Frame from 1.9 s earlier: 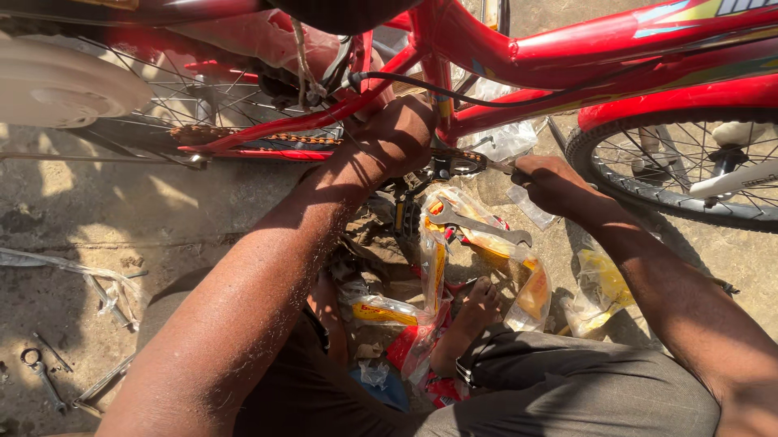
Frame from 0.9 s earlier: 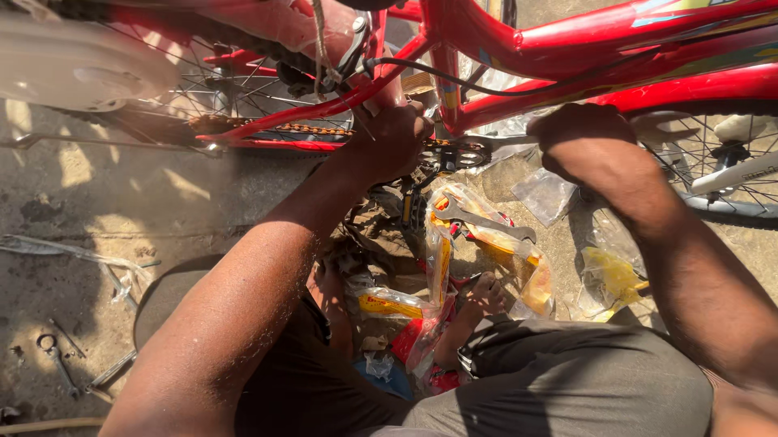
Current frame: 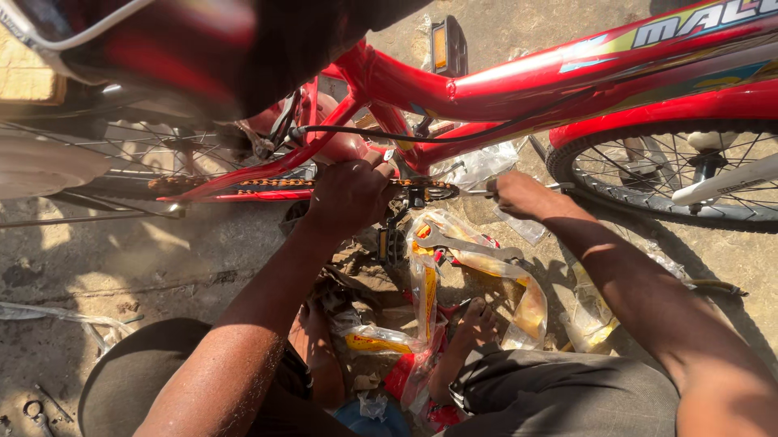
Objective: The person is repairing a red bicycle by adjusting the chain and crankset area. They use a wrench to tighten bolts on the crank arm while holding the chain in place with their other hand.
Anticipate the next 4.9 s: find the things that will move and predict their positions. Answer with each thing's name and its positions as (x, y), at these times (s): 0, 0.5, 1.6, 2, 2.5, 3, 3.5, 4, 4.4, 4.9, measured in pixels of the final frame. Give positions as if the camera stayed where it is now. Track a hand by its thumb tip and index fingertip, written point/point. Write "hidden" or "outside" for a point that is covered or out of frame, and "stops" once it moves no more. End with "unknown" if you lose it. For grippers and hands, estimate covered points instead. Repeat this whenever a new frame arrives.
long steel wrench: (511, 191) (461, 187) hidden hidden hidden hidden hidden hidden hidden hidden
left hand: (397, 189)/(386, 174) (398, 181)/(389, 175) (396, 199)/(380, 192) (395, 202)/(385, 188) (395, 200)/(384, 188) (393, 202)/(381, 184) (394, 200)/(383, 185) stops
right hand: (497, 195)/(494, 196) (453, 198)/(455, 198) (418, 218)/(412, 207) (401, 216)/(398, 203) (396, 218)/(392, 208) (396, 217)/(392, 205) (416, 216)/(412, 212) (409, 220)/(401, 210) (405, 213)/(399, 201) (408, 220)/(403, 215)

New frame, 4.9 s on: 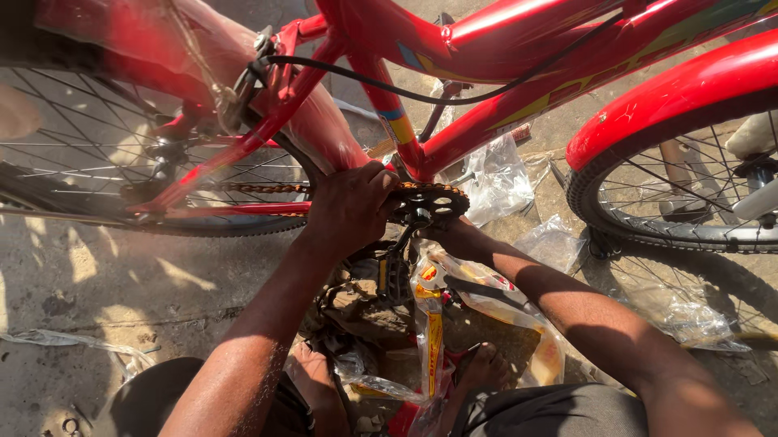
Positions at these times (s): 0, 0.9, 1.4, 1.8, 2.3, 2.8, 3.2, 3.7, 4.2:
long steel wrench: hidden hidden hidden hidden (482, 212) (530, 149) (505, 122) (550, 194) (553, 190)
left hand: (397, 201)/(394, 186) (395, 200)/(391, 184) (395, 203)/(390, 187) (398, 201)/(395, 181) (398, 193)/(395, 178) (392, 187)/(405, 169) (400, 178)/(408, 165) (400, 174)/(417, 160) (399, 178)/(419, 160)
right hand: (425, 234)/(419, 229) (412, 231)/(410, 220) (410, 234)/(407, 224) (417, 235)/(412, 228) (470, 215)/(476, 215) (481, 172)/(485, 175) (490, 153)/(495, 142) (563, 204)/(553, 195) (552, 200)/(551, 189)

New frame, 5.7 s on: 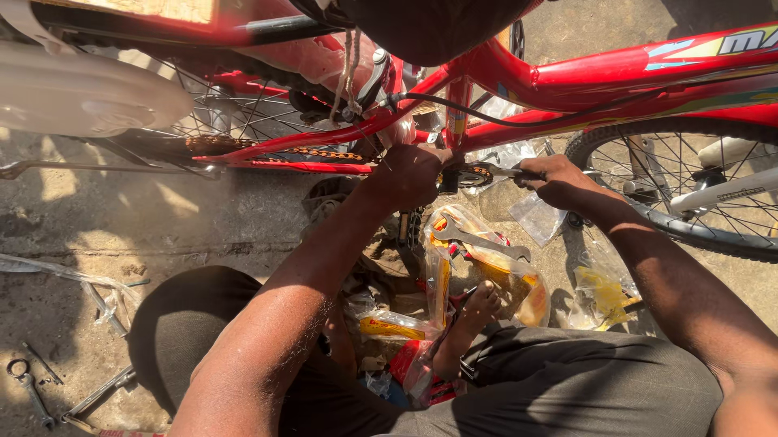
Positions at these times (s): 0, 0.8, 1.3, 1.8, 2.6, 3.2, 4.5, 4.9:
long steel wrench: (523, 175) (517, 180) (499, 181) (515, 180) (522, 174) (491, 132) (555, 204) (500, 191)
left hand: (433, 168)/(450, 155) (430, 162)/(444, 155) (424, 167)/(441, 157) (426, 167)/(441, 158) (425, 167)/(438, 159) (432, 166)/(445, 156) (414, 175)/(439, 155) (407, 182)/(432, 156)
right hand: (523, 183)/(521, 181) (507, 185)/(503, 182) (500, 187)/(495, 183) (511, 189)/(504, 186) (505, 181)/(505, 181) (452, 160)/(455, 162) (561, 215)/(567, 217) (507, 203)/(497, 193)

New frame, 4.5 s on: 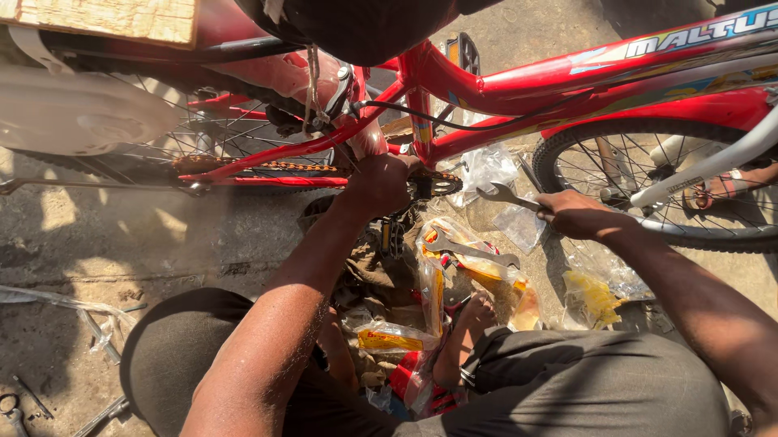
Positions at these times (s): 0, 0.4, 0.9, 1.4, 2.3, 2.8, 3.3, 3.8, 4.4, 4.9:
long steel wrench: (532, 205) (482, 197) (456, 192) (446, 200) (445, 195) (443, 196) (450, 188) (467, 183) (520, 154) (520, 182)
left hand: (395, 184)/(417, 164) (388, 190)/(410, 166) (387, 190)/(405, 171) (388, 193)/(405, 173) (383, 184)/(395, 171) (389, 189)/(386, 185) (385, 186)/(386, 179) (386, 189)/(385, 184) (393, 191)/(400, 178) (388, 189)/(398, 181)
right hand: (540, 215)/(546, 217) (489, 209)/(479, 200) (458, 196)/(448, 191) (446, 209)/(445, 210) (435, 207)/(432, 182) (444, 206)/(446, 210) (457, 199)/(449, 192) (465, 190)/(463, 187) (496, 170)/(496, 165) (538, 196)/(532, 195)

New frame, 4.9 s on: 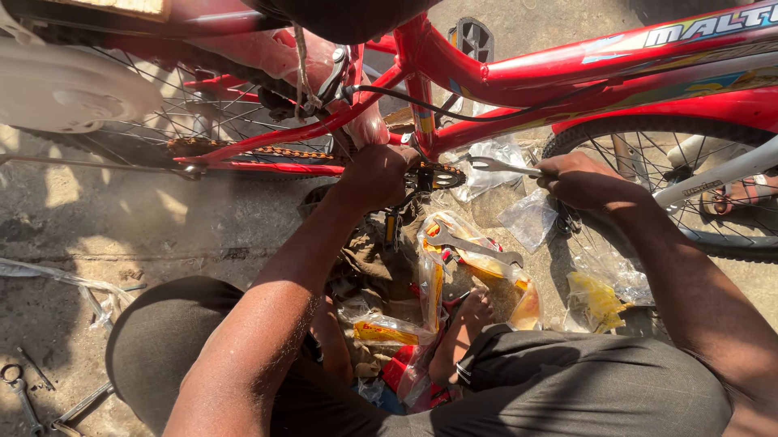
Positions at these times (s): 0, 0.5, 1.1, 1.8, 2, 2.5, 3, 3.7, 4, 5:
long steel wrench: (532, 172) (548, 165) (507, 169) (461, 131) (535, 171) (520, 189) (463, 181) (480, 135) (426, 118) (497, 195)
left hand: (392, 176)/(403, 167) (394, 175)/(403, 166) (395, 176)/(395, 173) (402, 173)/(411, 164) (401, 171)/(411, 163) (401, 167)/(410, 160) (392, 179)/(401, 167) (397, 173)/(405, 165) (416, 180)/(412, 156) (395, 167)/(411, 150)
right hand: (551, 189)/(544, 188) (518, 170)/(533, 173) (487, 176)/(493, 176) (442, 167)/(447, 166) (498, 194)/(504, 192) (537, 198)/(527, 190) (458, 188)/(452, 184) (473, 161)/(469, 154) (428, 151)/(428, 147) (492, 201)/(495, 196)

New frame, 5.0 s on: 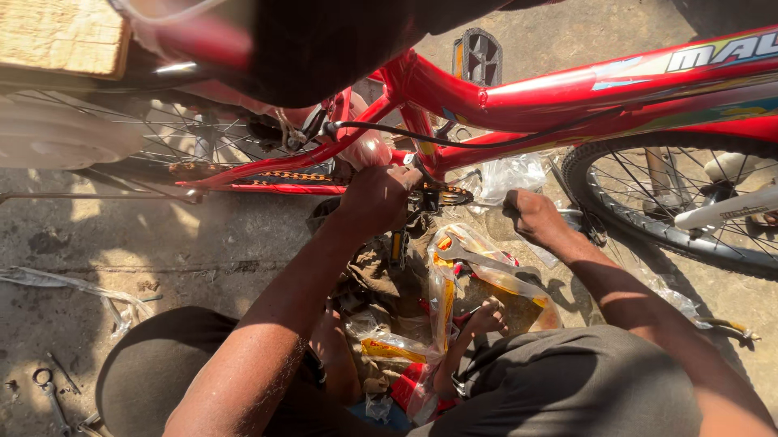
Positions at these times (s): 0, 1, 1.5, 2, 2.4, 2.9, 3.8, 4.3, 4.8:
long steel wrench: (513, 208) (458, 203) (446, 211) (468, 212) (487, 213) (515, 215) hidden hidden hidden
left hand: (399, 188)/(414, 172) (403, 193)/(409, 185) (411, 192)/(416, 182) (413, 203)/(410, 190) (403, 193)/(408, 189) (403, 207)/(402, 198) (403, 205)/(405, 190) (399, 202)/(398, 190) (399, 201)/(401, 197)
right hand: (508, 214)/(511, 209) (457, 214)/(447, 200) (439, 220)/(436, 215) (418, 222)/(413, 219) (419, 225)/(415, 219) (500, 222)/(489, 214) (416, 228)/(412, 223) (416, 226)/(409, 220) (419, 221)/(414, 215)

